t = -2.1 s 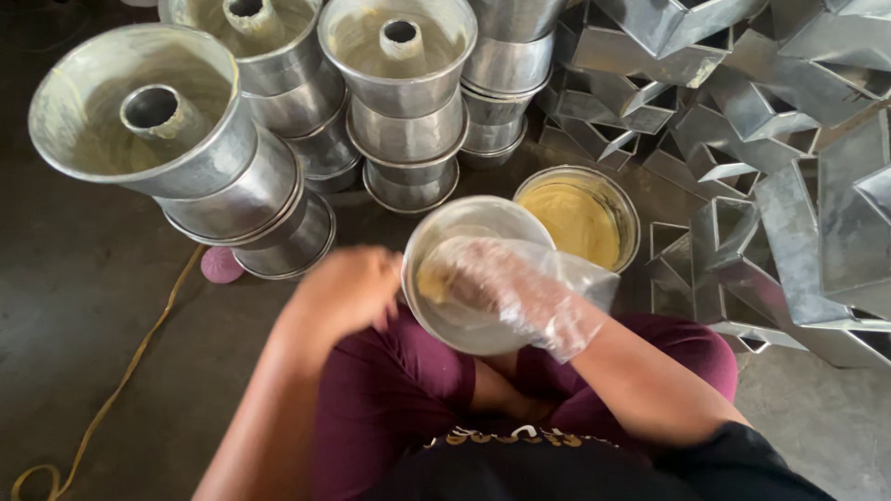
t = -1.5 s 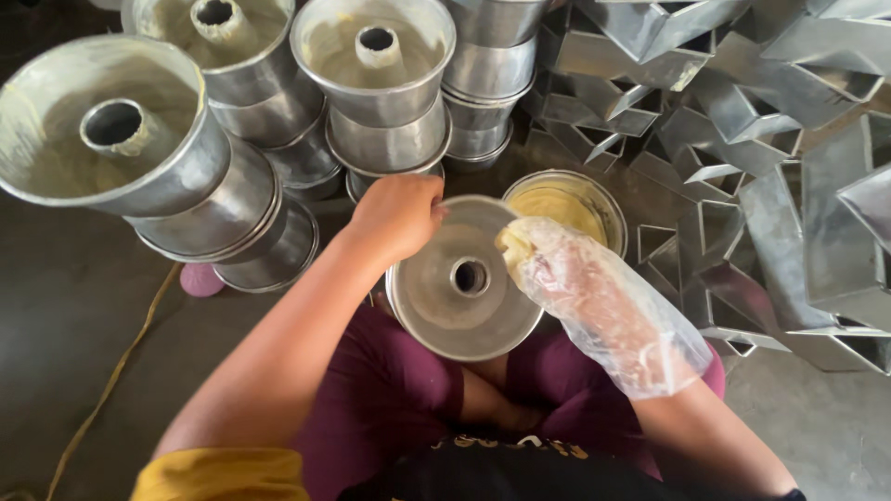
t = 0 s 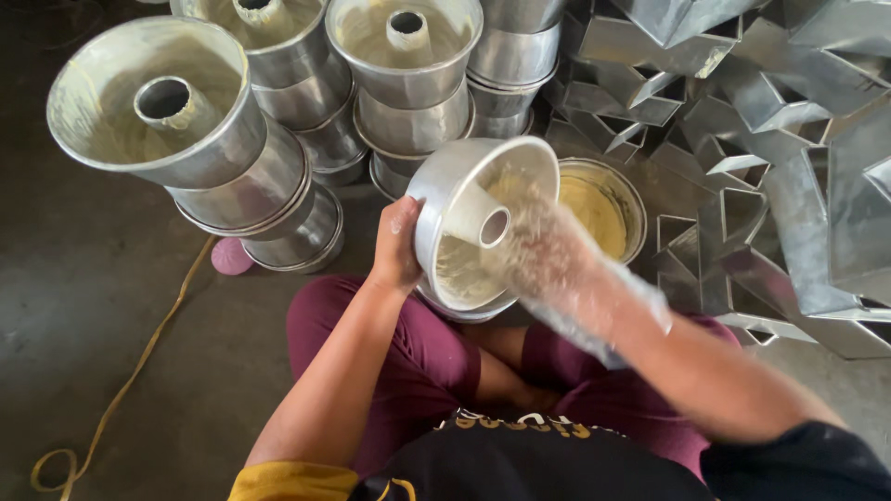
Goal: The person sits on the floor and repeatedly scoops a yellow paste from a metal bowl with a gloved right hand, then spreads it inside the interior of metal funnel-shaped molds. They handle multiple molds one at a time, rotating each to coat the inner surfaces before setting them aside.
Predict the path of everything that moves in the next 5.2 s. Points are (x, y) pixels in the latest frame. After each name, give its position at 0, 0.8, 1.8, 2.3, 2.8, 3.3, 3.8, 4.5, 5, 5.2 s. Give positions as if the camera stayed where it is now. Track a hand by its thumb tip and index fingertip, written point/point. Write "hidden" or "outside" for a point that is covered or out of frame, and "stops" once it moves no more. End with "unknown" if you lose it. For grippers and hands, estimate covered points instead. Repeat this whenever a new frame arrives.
round aluminum tube cake mold: (483, 225) (466, 212) (467, 212) (465, 216) (479, 189) (473, 184) (466, 213) (493, 217) (486, 228) (492, 228)
yellow greasing cloth: (512, 198) (501, 180) (501, 189) (410, 241) (463, 234) (502, 215) (533, 201) (575, 182) (529, 179) (489, 180)
left hand: (408, 203)/(438, 202) (375, 184)/(420, 176) (371, 184)/(423, 175) (369, 192)/(416, 183) (344, 208)/(426, 184) (375, 212)/(414, 184) (368, 203)/(411, 192) (400, 206)/(432, 188) (397, 215)/(429, 195) (400, 217)/(433, 194)
right hand: (527, 184)/(494, 194) (522, 172)/(491, 175) (519, 204)/(496, 202) (440, 259)/(410, 256) (477, 254)/(458, 238) (515, 228)/(495, 202) (530, 255)/(529, 251) (621, 185)/(591, 168) (560, 204)/(547, 170) (545, 211)/(527, 178)

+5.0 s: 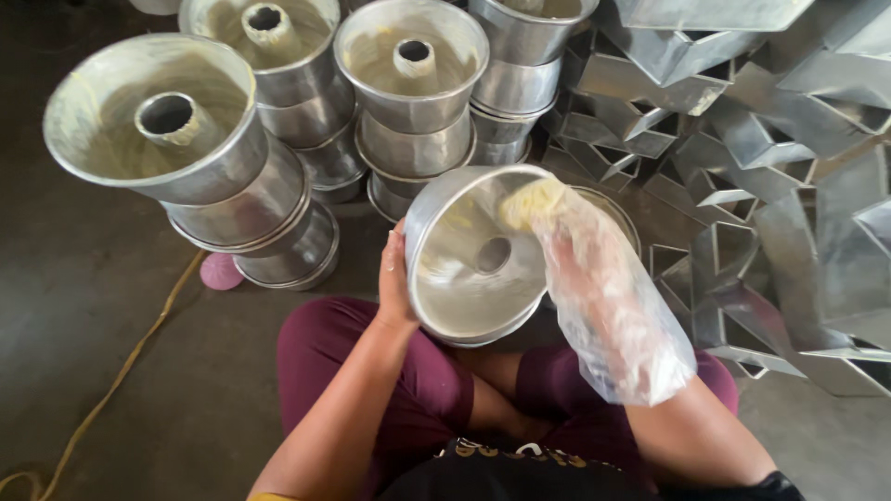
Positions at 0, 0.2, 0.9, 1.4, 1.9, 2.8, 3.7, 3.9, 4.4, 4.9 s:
round aluminum tube cake mold: (483, 252) (489, 253) (485, 256) (489, 250) (477, 254) (500, 251) (495, 256) (482, 244) (500, 221) (455, 227)
yellow greasing cloth: (529, 206) (489, 206) (489, 211) (477, 210) (510, 205) (493, 230) (456, 281) (441, 272) (534, 267) (588, 188)
left hand: (393, 235)/(426, 216) (397, 238)/(431, 216) (393, 236)/(426, 215) (398, 227)/(430, 209) (389, 228)/(421, 210) (419, 226)/(448, 208) (400, 230)/(434, 213) (387, 227)/(422, 214) (431, 256)/(469, 228) (357, 234)/(413, 213)
right hand: (560, 232)/(546, 198) (544, 238)/(526, 205) (519, 247)/(516, 212) (464, 273)/(452, 239) (522, 251)/(516, 215) (500, 246)/(463, 237) (480, 280)/(438, 271) (476, 277)/(433, 272) (519, 278)/(493, 253) (609, 187)/(583, 156)

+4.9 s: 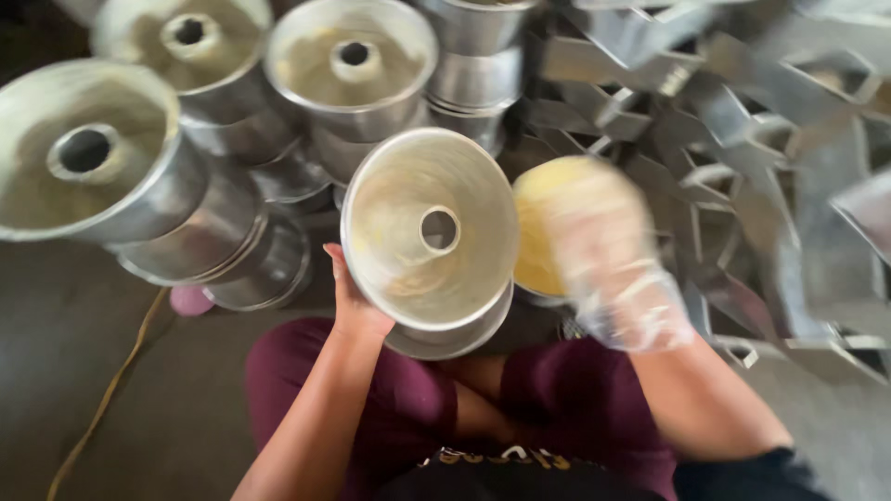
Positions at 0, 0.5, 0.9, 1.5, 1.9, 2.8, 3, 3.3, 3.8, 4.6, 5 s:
round aluminum tube cake mold: (430, 230) (467, 255) (483, 258) (472, 243) (488, 221) (440, 263) (450, 277) (482, 292) (439, 246) (440, 239) (413, 251)
yellow greasing cloth: (557, 184) (596, 182) (622, 181) (441, 319) (454, 249) (491, 268) (476, 229) (478, 251) (483, 293) (442, 308) (428, 303)
left hand: (327, 247)/(386, 218) (356, 247)/(416, 231) (386, 252)/(437, 241) (361, 258)/(418, 229) (373, 256)/(437, 219) (322, 267)/(391, 238) (347, 234)/(412, 231) (389, 239)/(437, 235) (320, 258)/(385, 227) (327, 278)/(400, 239) (383, 363)/(390, 260)
right hand: (577, 183)/(550, 149) (525, 225)/(530, 232) (646, 165)/(630, 158) (476, 352)/(459, 298) (448, 336)/(438, 290) (466, 270)/(459, 240) (489, 239)/(484, 209) (404, 346)/(392, 318) (490, 247)/(476, 259) (469, 312)/(471, 284) (444, 342)/(440, 312)

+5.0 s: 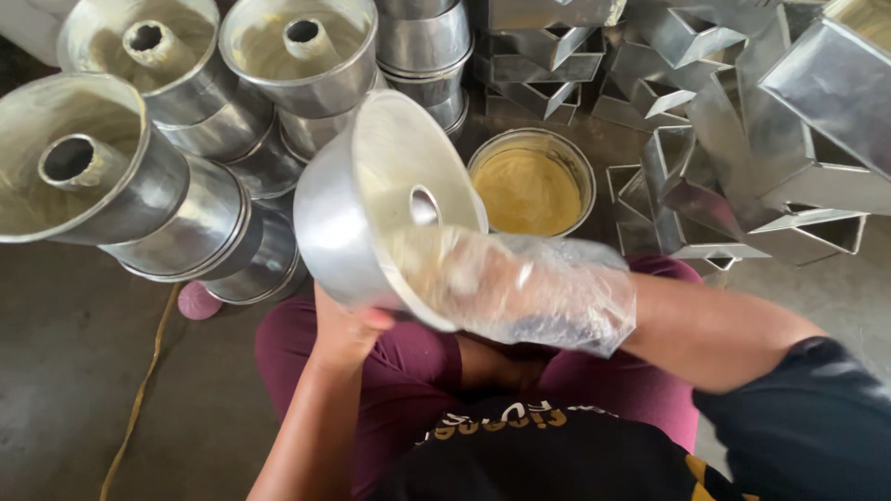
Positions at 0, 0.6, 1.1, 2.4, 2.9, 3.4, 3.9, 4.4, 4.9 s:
round aluminum tube cake mold: (393, 212) (455, 268) (427, 227) (403, 223) (427, 143) (460, 113) (487, 124) (505, 132) (485, 141)
yellow greasing cloth: (415, 257) (439, 215) (406, 175) (440, 257) (542, 112) (559, 226) hidden hidden hidden
left hand: (380, 315)/(375, 227) (355, 253)/(414, 239) (333, 267)/(393, 226) (326, 275)/(365, 238) (370, 196)/(403, 169) (400, 145)/(437, 128) (426, 151)/(468, 143) (443, 158)/(484, 152) (425, 168)/(459, 172)
right hand: (435, 291)/(428, 264) (448, 205)/(443, 178) (466, 170)/(460, 143) (468, 241)/(448, 230) (544, 113)/(530, 112) (572, 234)/(573, 234) (598, 230)/(593, 232) (589, 231)/(578, 223) (602, 242)/(597, 241)

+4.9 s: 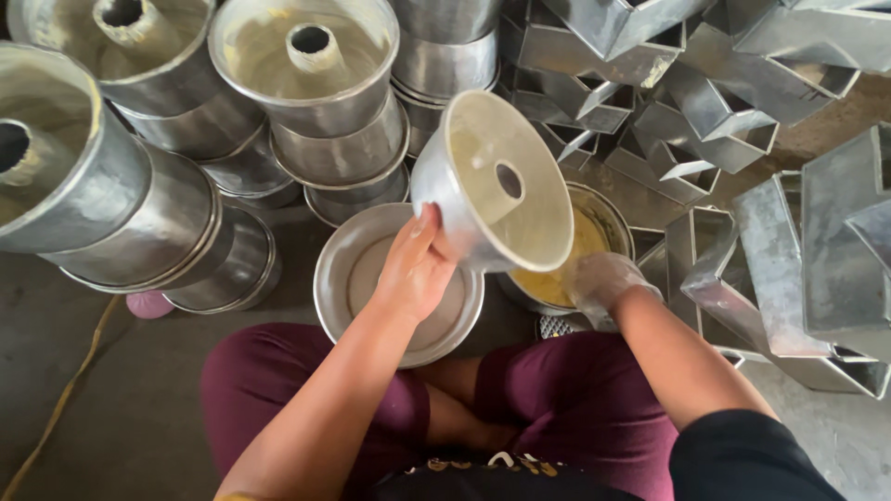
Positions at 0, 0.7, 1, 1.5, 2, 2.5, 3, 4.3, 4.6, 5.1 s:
round aluminum tube cake mold: (493, 182) (532, 171) (559, 221) (567, 172) (543, 172) (543, 167) (543, 148) (533, 205) (535, 199) (518, 204)
metal bowl of yellow paste: (569, 250) (569, 250) (564, 260) (561, 266) (556, 258) (544, 253) stops
yellow greasing cloth: hidden (624, 151) (631, 176) (654, 171) (626, 171) (626, 167) (630, 146) (608, 208) (610, 197) (591, 198)
stack of rectangular metal loaf tins: (777, 271) (777, 271) (777, 271) (777, 271) (777, 271) (777, 271) (777, 271) (820, 277) (844, 282) (862, 300)
left hand: (424, 200)/(459, 209) (444, 202)/(469, 171) (482, 277)/(505, 256) (537, 276)/(523, 272) (495, 259)/(494, 262) (591, 313)/(590, 307) (631, 269)/(589, 242) (654, 313)/(646, 288) (672, 323)/(671, 300) (693, 340)/(702, 325)
right hand: (593, 294)/(587, 290) (629, 176)/(619, 158) (631, 197)/(622, 182) (645, 190)/(639, 182) (616, 189)/(604, 183) (613, 186)/(603, 176) (621, 170)/(612, 162) (604, 229)/(593, 222) (610, 216)/(598, 210) (591, 212)/(579, 207)

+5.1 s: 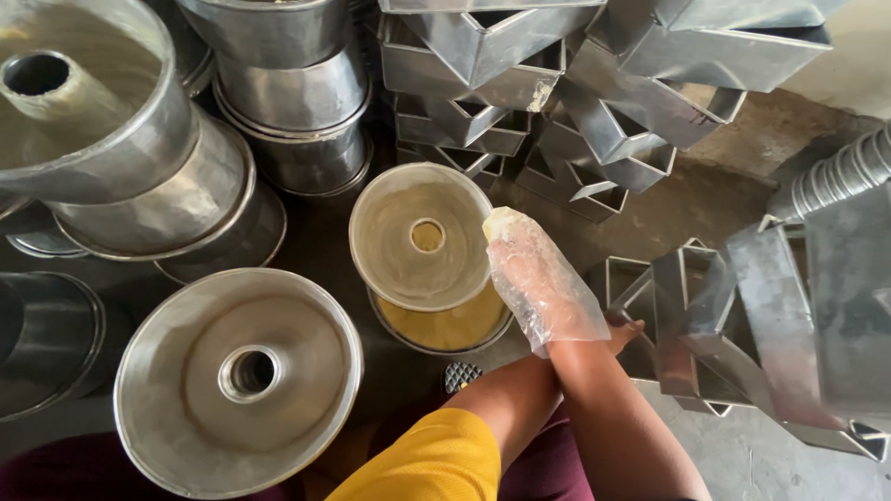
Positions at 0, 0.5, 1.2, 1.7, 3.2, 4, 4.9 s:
round aluminum tube cake mold: (423, 235) (433, 234) (427, 242) (383, 235) (384, 240) (382, 248) (382, 248)
round aluminum tube cake mold: (241, 380) (241, 380) (241, 380) (241, 380) (266, 373) (274, 377) (235, 365)
metal bowl of yellow paste: (441, 301) (441, 301) (465, 287) (541, 252) stops
yellow greasing cloth: (500, 224) (511, 217) (512, 230) (462, 220) (449, 202) (535, 276) (505, 270)
stack of rectangular metal loaf tins: (766, 320) (726, 330) stops
left hand: (619, 354)/(628, 337) (522, 353)/(534, 336) (425, 310)/(409, 277) (489, 349)/(505, 313) (205, 325)/(187, 314) (214, 327)/(188, 324) (147, 340)/(128, 342)
right hand: (500, 240)/(490, 233) (511, 237)/(500, 229) (508, 246)/(495, 234) (460, 229)/(455, 221) (454, 211)/(453, 198) (542, 276)/(547, 258) (503, 272)/(502, 261)

